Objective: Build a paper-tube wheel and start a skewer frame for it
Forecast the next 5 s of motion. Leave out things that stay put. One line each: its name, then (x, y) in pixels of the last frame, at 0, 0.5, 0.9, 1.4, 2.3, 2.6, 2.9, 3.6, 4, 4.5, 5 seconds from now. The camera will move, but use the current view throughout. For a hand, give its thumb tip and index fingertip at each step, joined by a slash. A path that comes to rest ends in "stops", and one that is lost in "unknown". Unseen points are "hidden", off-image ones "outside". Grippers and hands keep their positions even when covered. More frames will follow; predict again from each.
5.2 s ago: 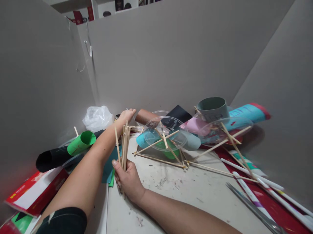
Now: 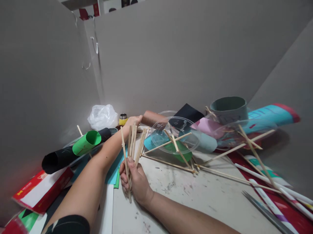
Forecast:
bundle of wooden skewers: (131, 157) (131, 158) (131, 157) (142, 157) (167, 208) (146, 190) (143, 192) (140, 197) outside outside outside
pair of wooden skewers: hidden (139, 97) (134, 96) (109, 97) hidden hidden hidden hidden hidden hidden hidden
left hand: (140, 122)/(142, 121) (139, 100)/(140, 99) (130, 84)/(129, 85) (46, 86)/(44, 97) outside/(158, 189) (171, 231)/(157, 219) (173, 219)/(161, 230) (164, 210)/(147, 221) outside outside outside
right hand: (129, 156)/(121, 172) (128, 156)/(121, 172) (129, 155)/(121, 171) (132, 153)/(115, 157) (143, 222)/(145, 223) (134, 223)/(133, 222) (134, 221)/(133, 202) (196, 225)/(176, 184) unknown

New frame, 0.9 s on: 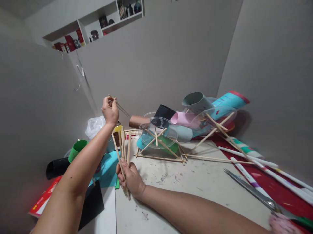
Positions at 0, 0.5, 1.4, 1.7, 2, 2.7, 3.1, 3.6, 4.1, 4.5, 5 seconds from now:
bundle of wooden skewers: (124, 159) (126, 156) (144, 188) (137, 182) (133, 184) (131, 188) (143, 208) (161, 218) (167, 221) (150, 200) (150, 204)
pair of wooden skewers: (120, 108) (88, 121) hidden hidden hidden hidden hidden hidden hidden hidden hidden
left hand: (115, 99)/(114, 99) (51, 123)/(50, 128) (156, 231)/(139, 177) (155, 208)/(146, 203) (151, 197)/(148, 209) (147, 193)/(139, 206) (163, 214)/(148, 218) outside (177, 230)/outside (156, 199)/(161, 214) (157, 201)/(162, 213)
right hand: (121, 157)/(118, 173) (116, 154)/(108, 160) (131, 204)/(135, 206) (131, 212)/(131, 212) (130, 209)/(129, 195) (162, 195)/(153, 171) (114, 210)/(111, 186) (154, 198)/(153, 173) (157, 199)/(162, 211) outside outside

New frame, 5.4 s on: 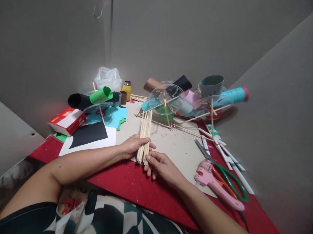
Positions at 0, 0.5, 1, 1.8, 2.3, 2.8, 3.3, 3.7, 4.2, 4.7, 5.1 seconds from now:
bundle of wooden skewers: (145, 137) (145, 139) (142, 135) (144, 138) (137, 135) (137, 134) (134, 128) (141, 128) stops
single wooden skewer: hidden hidden hidden hidden (137, 146) (139, 143) (147, 137) (156, 133) (138, 146) stops
left hand: (151, 140)/(151, 144) (152, 143)/(150, 145) (149, 141)/(150, 143) (150, 142)/(150, 144) (141, 134)/(144, 137) (142, 133)/(145, 137) (137, 127)/(139, 129) (136, 120)/(133, 126) (152, 155)/(147, 156) (152, 156)/(145, 158) (155, 160)/(148, 161)
right hand: (144, 155)/(145, 162) (148, 156)/(152, 168) (150, 159)/(152, 166) (148, 162)/(148, 168) (149, 176)/(153, 182) (140, 162)/(147, 172) (160, 150)/(158, 161) (167, 147)/(163, 157) (159, 153)/(158, 158) (160, 155)/(158, 159) (158, 156)/(157, 162)

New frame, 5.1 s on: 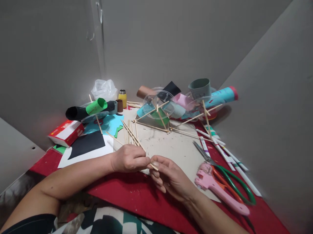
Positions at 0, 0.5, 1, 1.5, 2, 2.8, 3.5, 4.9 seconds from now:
single wooden skewer: (133, 151) (134, 152) (134, 157) (123, 160) (111, 142) (126, 143) (128, 150) hidden
left hand: (150, 166)/(145, 167) (151, 156)/(155, 156) (153, 158)/(151, 167) (148, 140)/(148, 149) (133, 122)/(131, 126) (141, 149)/(142, 149) (149, 155)/(146, 155) (146, 160)/(146, 160)
right hand: (151, 162)/(152, 168) (158, 154)/(156, 160) (155, 157)/(152, 167) (149, 184)/(149, 196) (131, 215)/(135, 213) (146, 154)/(145, 154) (155, 159)/(152, 164) (155, 168)/(153, 168)

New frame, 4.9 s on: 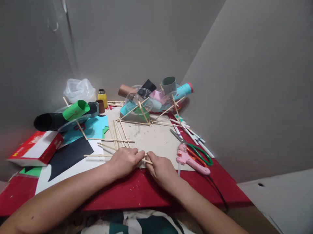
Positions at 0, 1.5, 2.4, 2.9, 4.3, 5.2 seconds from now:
pink hot glue gun: (190, 160) (190, 160) (190, 160) (190, 160) (192, 156) (196, 143)
left hand: (140, 157)/(139, 157) (155, 122)/(153, 121) (141, 146)/(139, 144) (137, 144)/(140, 139) (133, 141)/(128, 144) (135, 143)/(128, 145)
right hand: (148, 162)/(147, 162) (171, 190)/(170, 199) (171, 169)/(163, 170) (165, 160)/(165, 164) (203, 159)/(194, 158) (206, 143)/(201, 139)

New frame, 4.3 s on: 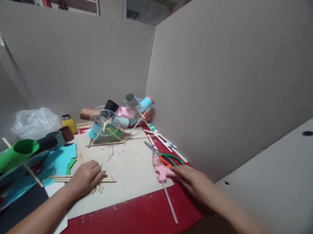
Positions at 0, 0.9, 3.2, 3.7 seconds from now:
bundle of wooden skewers: (89, 173) (84, 182) (96, 159) (97, 154)
pink hot glue gun: (165, 172) (165, 158) (163, 163) (163, 163)
left hand: (103, 172)/(98, 177) (104, 175)/(97, 180) (85, 168)/(88, 164) (94, 169)/(96, 160)
right hand: (174, 174)/(167, 174) (171, 157)/(167, 152) (102, 163)/(102, 163) (98, 165)/(98, 163)

